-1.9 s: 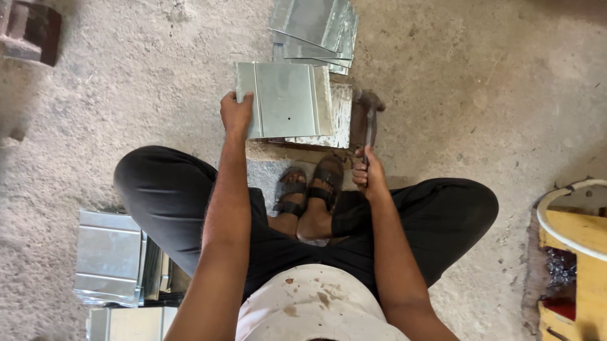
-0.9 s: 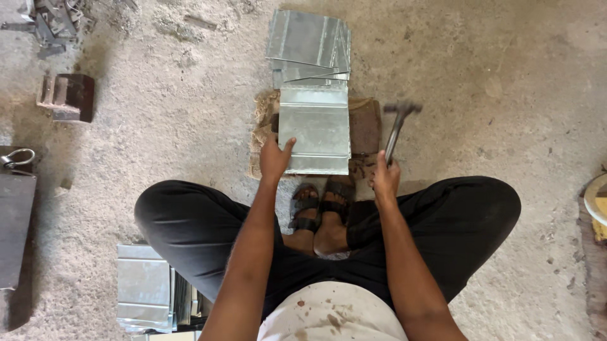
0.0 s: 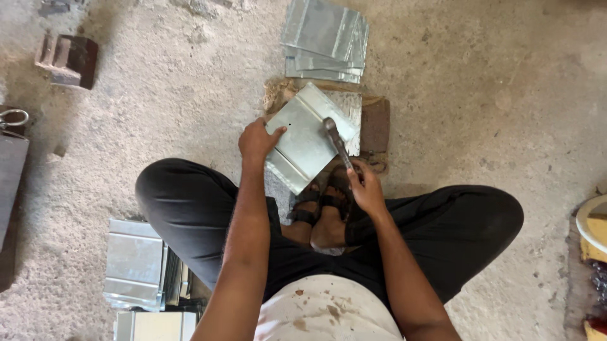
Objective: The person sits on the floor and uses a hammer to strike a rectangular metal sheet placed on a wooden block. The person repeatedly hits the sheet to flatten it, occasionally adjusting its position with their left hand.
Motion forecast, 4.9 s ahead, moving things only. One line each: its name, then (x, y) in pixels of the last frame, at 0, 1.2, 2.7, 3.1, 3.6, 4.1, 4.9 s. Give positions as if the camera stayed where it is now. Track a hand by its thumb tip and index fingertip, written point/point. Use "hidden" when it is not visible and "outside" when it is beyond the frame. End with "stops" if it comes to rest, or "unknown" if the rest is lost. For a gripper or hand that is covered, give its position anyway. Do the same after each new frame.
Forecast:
hammer: (341, 152) (352, 154) (367, 146) (377, 123) (367, 115) (364, 135) (382, 101)
ribbed metal sheet with small hole: (305, 137) (302, 95) (297, 111) (299, 108) (299, 115) stops
left hand: (284, 129)/(267, 125) (283, 100)/(252, 95) (281, 105)/(247, 100) (282, 108)/(250, 103) (283, 115)/(249, 108) stops
right hand: (349, 168)/(350, 161) (353, 167)/(353, 168) (366, 153)/(367, 166) (370, 137)/(371, 151) (367, 125)/(369, 142) (362, 140)/(365, 150) (374, 115)/(375, 132)

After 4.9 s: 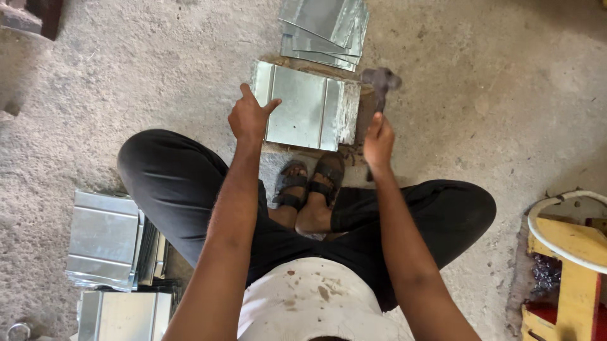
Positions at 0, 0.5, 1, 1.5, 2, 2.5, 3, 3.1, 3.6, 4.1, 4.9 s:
hammer: (379, 104) (367, 98) (361, 101) (357, 128) (367, 163) (355, 162) (543, 241) (557, 253) (517, 156) (372, 154) (477, 139)
ribbed metal sheet with small hole: (298, 106) (299, 112) (297, 108) (294, 104) (307, 100) (306, 103) (306, 95) (306, 95) (305, 100) stops
right hand: (371, 118)/(368, 133) (367, 103)/(364, 118) (361, 109)/(361, 121) (358, 132)/(358, 143) (361, 166)/(362, 175) (349, 165)/(348, 167) (439, 172)/(416, 168) (451, 187)/(428, 173) (483, 176)/(456, 167) (375, 169)/(366, 180) (445, 168)/(426, 164)

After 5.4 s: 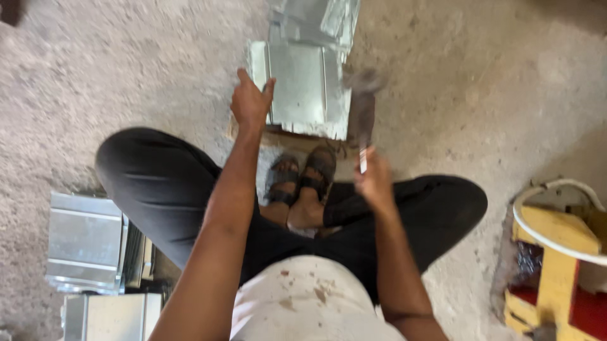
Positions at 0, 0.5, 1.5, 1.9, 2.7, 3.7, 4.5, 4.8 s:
hammer: (365, 123) (356, 155) (537, 180) (373, 126) (441, 116) (404, 162) (350, 130) (523, 196)
ribbed metal sheet with small hole: (295, 82) (299, 82) (302, 86) (300, 91) (300, 96) (302, 95) (297, 98) (301, 101)
left hand: (274, 82)/(240, 72) (277, 82)/(245, 75) (278, 84)/(248, 77) (277, 85)/(246, 76) (278, 91)/(247, 81) (276, 93)/(248, 86) (280, 92)/(242, 79) (280, 94)/(249, 86)
right hand: (373, 153)/(361, 168) (360, 170)/(359, 174) (514, 196)/(466, 173) (379, 150)/(365, 162) (432, 161)/(407, 162) (400, 183)/(381, 174) (363, 154)/(356, 168) (498, 202)/(459, 178)

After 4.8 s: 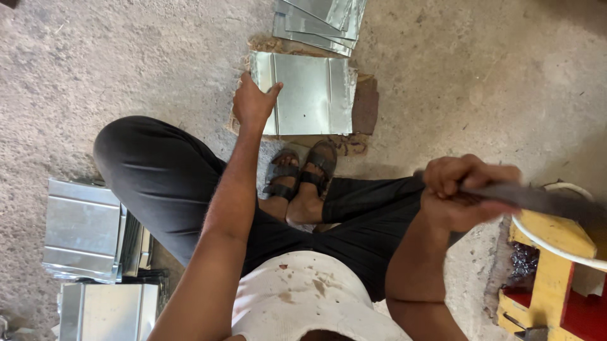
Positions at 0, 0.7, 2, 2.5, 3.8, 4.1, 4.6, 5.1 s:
hammer: (522, 196) (503, 201) (528, 221) (531, 168) (522, 135) (391, 133) (504, 180) (457, 89)
ribbed metal sheet with small hole: (302, 94) (305, 93) (301, 104) (303, 104) (304, 105) (303, 106) (303, 107) (298, 107)
left hand: (281, 86)/(250, 77) (284, 85)/(252, 73) (278, 97)/(242, 82) (281, 97)/(244, 77) (278, 98)/(242, 81) (276, 99)/(240, 80) stops
right hand: (497, 201)/(460, 176) (450, 193)/(428, 174) (491, 221)/(464, 184) (499, 184)/(463, 165) (470, 161)/(452, 153) (387, 155)/(375, 151) (478, 186)/(455, 154) (439, 141)/(409, 135)

